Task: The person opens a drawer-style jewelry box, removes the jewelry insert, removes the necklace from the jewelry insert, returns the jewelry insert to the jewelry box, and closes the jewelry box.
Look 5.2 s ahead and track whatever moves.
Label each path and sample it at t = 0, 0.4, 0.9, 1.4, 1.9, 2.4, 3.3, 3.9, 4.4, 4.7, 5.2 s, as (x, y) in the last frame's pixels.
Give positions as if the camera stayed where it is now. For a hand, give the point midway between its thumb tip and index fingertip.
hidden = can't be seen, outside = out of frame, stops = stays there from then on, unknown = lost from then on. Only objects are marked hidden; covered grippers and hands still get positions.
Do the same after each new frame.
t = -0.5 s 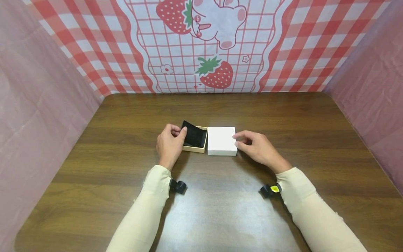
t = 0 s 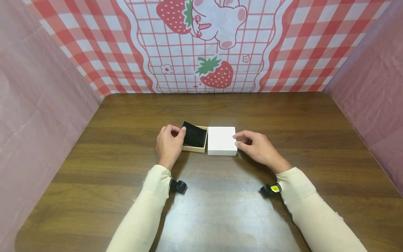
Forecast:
left hand: (186, 130) (186, 130) (187, 132) (187, 133) (187, 134) (187, 135) (187, 135) (187, 134) (187, 134) (189, 137) (191, 144)

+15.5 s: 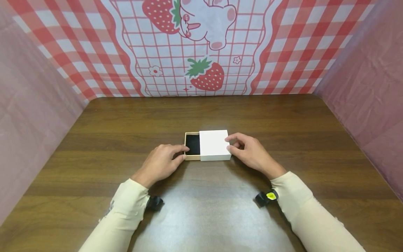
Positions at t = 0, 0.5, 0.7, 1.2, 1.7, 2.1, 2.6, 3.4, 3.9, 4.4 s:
left hand: (192, 153) (194, 151) (194, 151) (195, 152) (196, 152) (197, 153) (197, 153) (200, 154) (203, 154) (203, 155)

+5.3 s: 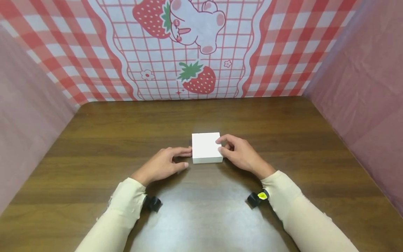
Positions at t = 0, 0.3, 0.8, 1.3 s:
right hand: (221, 146) (221, 146) (227, 140) unknown

